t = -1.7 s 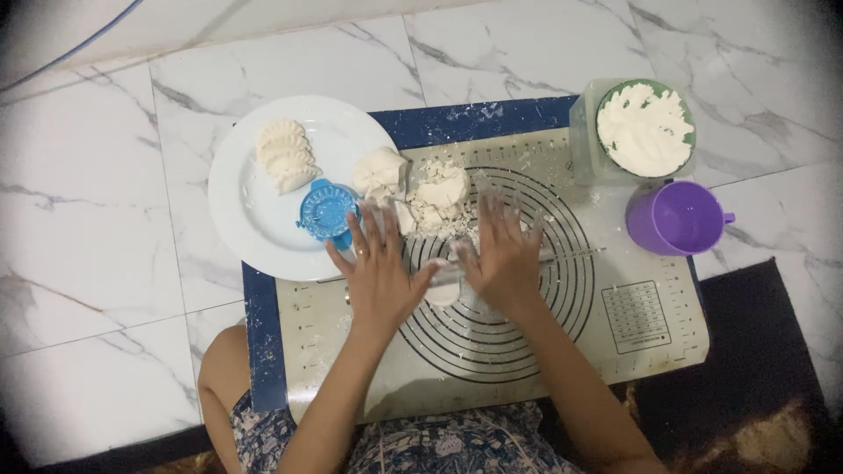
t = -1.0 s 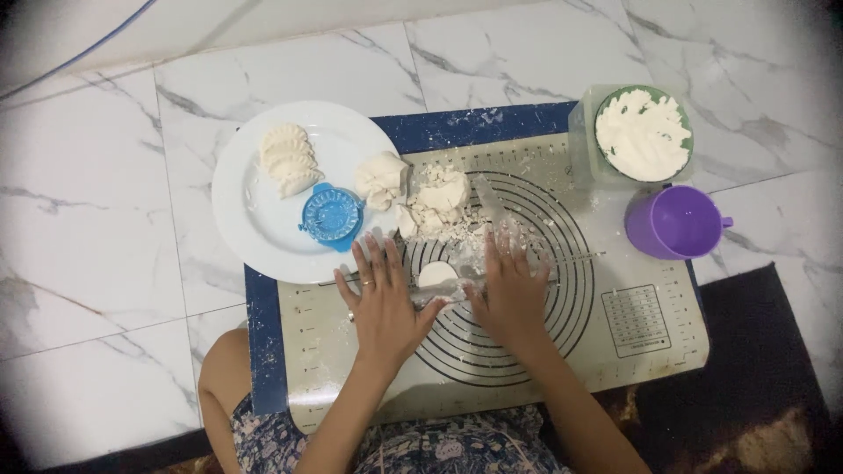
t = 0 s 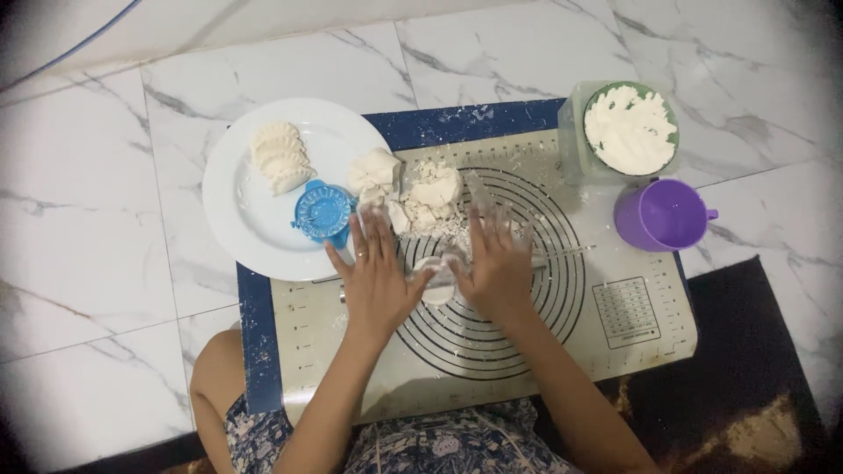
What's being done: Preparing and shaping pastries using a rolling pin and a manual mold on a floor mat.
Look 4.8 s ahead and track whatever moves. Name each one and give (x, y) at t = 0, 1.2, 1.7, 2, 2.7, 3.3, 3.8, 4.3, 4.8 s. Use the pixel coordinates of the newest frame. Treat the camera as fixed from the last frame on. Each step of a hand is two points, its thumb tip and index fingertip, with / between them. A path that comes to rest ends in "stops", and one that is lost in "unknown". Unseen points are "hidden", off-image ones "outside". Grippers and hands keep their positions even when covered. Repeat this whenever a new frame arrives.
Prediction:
steel rolling pin: (445, 275) (461, 286) (563, 215) (559, 215) (561, 220) (561, 220) (561, 220) (561, 220) (554, 215)
flat dough disc: (436, 282) (436, 282) (436, 282) (436, 282) (436, 282) (436, 282) (435, 283) (421, 277) (447, 264)
clear plastic scraper knife: (479, 198) (479, 198) (479, 198) (479, 198) (512, 216) (471, 257) (475, 272) (507, 241) (541, 236)
left hand: (435, 264)/(379, 217) (431, 298)/(388, 241) (447, 300)/(430, 250) (452, 294)/(433, 252) (444, 289)/(419, 244) (436, 289)/(412, 252) (445, 299)/(422, 254) (427, 280)/(418, 273) (447, 271)/(435, 256)
right hand: (449, 255)/(473, 202) (471, 291)/(483, 267) (561, 235)/(584, 223) (558, 232)/(582, 221) (537, 237)/(536, 234) (499, 266)/(500, 265) (487, 272)/(488, 272) (531, 246)/(536, 253) (560, 240)/(581, 223)

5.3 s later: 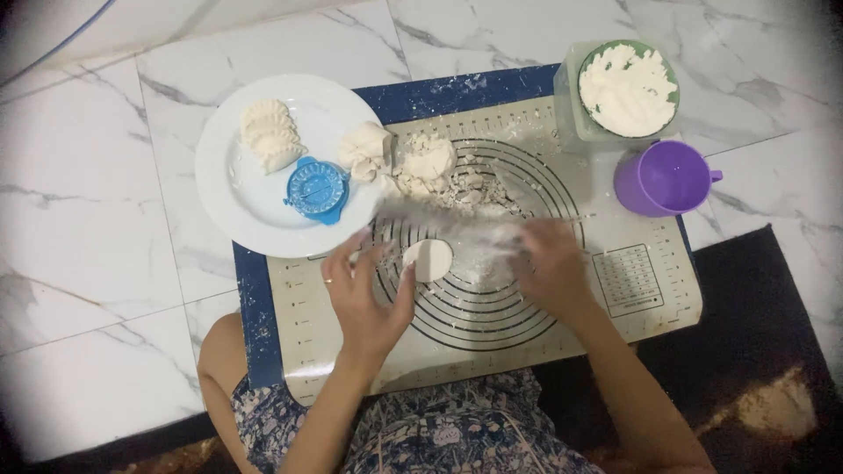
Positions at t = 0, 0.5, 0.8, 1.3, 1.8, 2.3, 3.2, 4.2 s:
steel rolling pin: (477, 232) (441, 268) (437, 249) (435, 262) (433, 241) (437, 245) (440, 252) (432, 233)
left hand: (412, 261)/(394, 243) (427, 241)/(376, 199) (422, 216)/(370, 172) (421, 242)/(373, 198) (417, 214)/(364, 167) (422, 214)/(368, 170) (421, 226)/(369, 186) (415, 208)/(368, 159)
right hand: (506, 249)/(514, 226) (463, 273)/(458, 249) (459, 212)/(470, 162) (452, 238)/(477, 187) (443, 202)/(467, 147) (449, 204)/(474, 154) (452, 218)/(481, 163) (439, 187)/(469, 135)

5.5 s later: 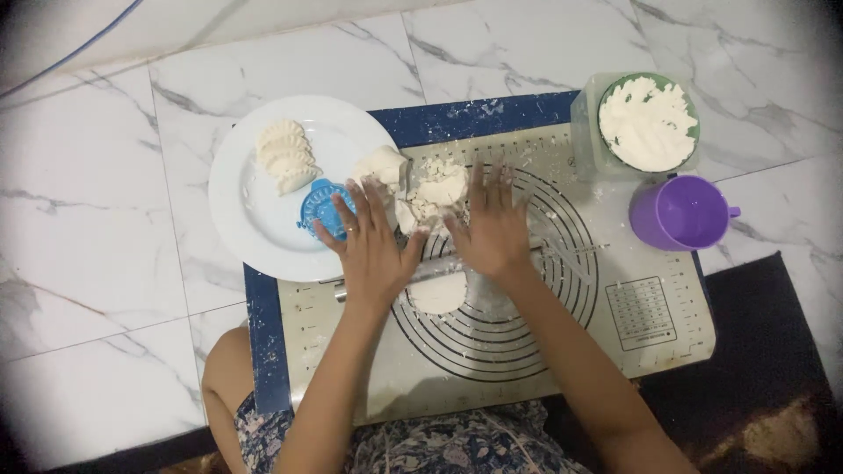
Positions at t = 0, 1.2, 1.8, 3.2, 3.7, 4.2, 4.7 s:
steel rolling pin: (443, 267) (444, 277) (439, 270) (440, 272) (452, 303) (564, 203) (576, 212)
left hand: (421, 232)/(369, 189) (424, 251)/(375, 209) (427, 240)/(374, 194) (422, 244)/(372, 192) (422, 304)/(379, 242) (439, 323)/(409, 257) (445, 324)/(422, 274)
right hand: (447, 214)/(479, 160) (451, 233)/(485, 181) (449, 216)/(482, 168) (447, 218)/(483, 169) (466, 310)/(477, 274) (577, 238)/(599, 224) (577, 234)/(600, 227)

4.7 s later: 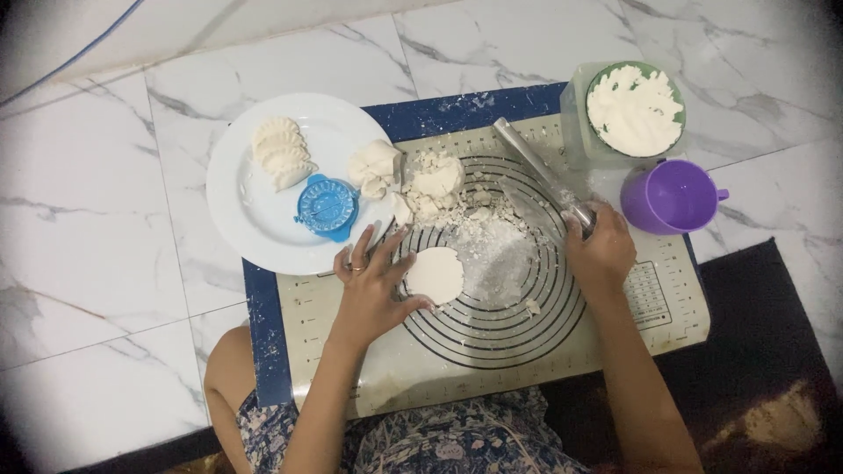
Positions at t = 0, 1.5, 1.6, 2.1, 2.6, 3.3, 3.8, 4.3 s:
flat dough disc: (433, 275) (433, 275) (433, 275) (433, 275) (439, 269) (438, 274) (448, 265) (476, 254)
clear plastic scraper knife: (539, 217) (480, 239) (476, 241) (475, 244) (476, 256) (493, 287) (538, 247) (538, 247)
left hand: (438, 307)/(414, 259) (462, 292)/(438, 237) (459, 292)/(431, 234) (458, 301)/(431, 236) (455, 298)/(432, 237) (428, 271)/(424, 258) (438, 261)/(433, 238) (343, 210)/(292, 207)
right hand: (566, 217)/(589, 209) (507, 255)/(511, 266) (501, 254)/(507, 258) (502, 256)/(501, 251) (490, 265)/(486, 264) (517, 273)/(514, 271) (463, 292)/(450, 249) (500, 255)/(478, 235)

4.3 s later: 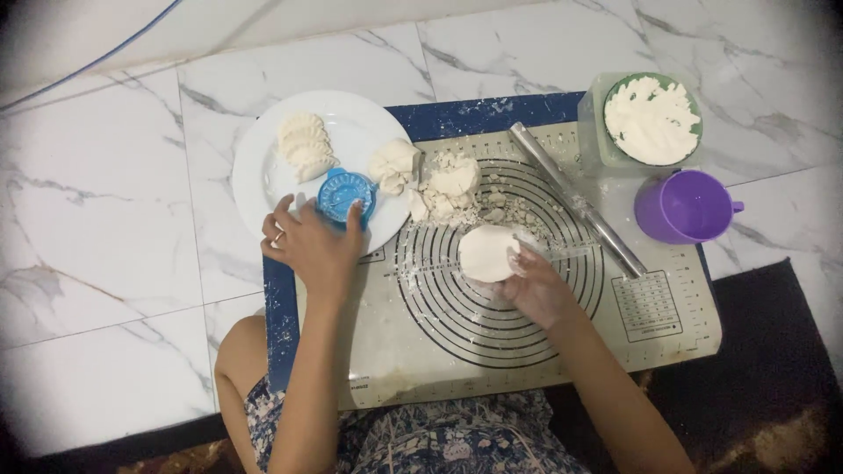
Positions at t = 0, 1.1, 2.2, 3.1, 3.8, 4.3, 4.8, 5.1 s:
flat dough disc: (489, 253) (474, 171) (457, 197) (462, 203) (466, 203) (456, 191) (478, 211) (500, 225)
blue plastic dumpling mold: (345, 198) (447, 203) (448, 191) (457, 198) (452, 203) (448, 193) (476, 211) (497, 226)
left hand: (360, 205)/(311, 200) (423, 190)/(436, 173) (445, 201)/(444, 185) (441, 202)/(448, 184) (434, 229)/(451, 195) (448, 209)/(444, 182) (482, 220)/(466, 206) (496, 227)/(490, 211)
right hand: (511, 257)/(490, 237) (498, 160)/(486, 158) (474, 186)/(480, 163) (453, 200)/(470, 174) (462, 202)/(477, 173) (461, 202)/(470, 172) (519, 180)/(473, 185) (546, 187)/(510, 205)

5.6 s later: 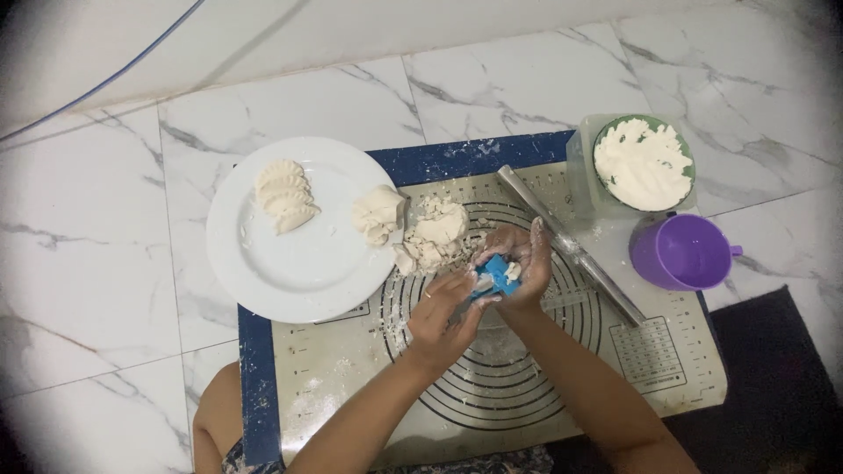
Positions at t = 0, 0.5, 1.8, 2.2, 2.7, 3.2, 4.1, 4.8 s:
flat dough disc: (495, 276) (495, 275) (441, 260) (437, 249) (433, 237) (430, 238) stops
blue plastic dumpling mold: (495, 276) (493, 273) (438, 258) (435, 259) (430, 240) stops
left hand: (488, 292)/(475, 281) (479, 280)/(481, 286) (435, 266)/(430, 244) (422, 266)/(428, 245) (405, 256)/(421, 227) (446, 265)/(423, 227) (443, 268)/(429, 235) (443, 269)/(433, 241)
right hand: (549, 225)/(512, 258) (548, 222)/(510, 252) (469, 250)/(456, 229) (456, 259)/(452, 230) (453, 253)/(455, 236) (453, 248)/(456, 234) (452, 252)/(457, 241) (452, 251)/(455, 243)

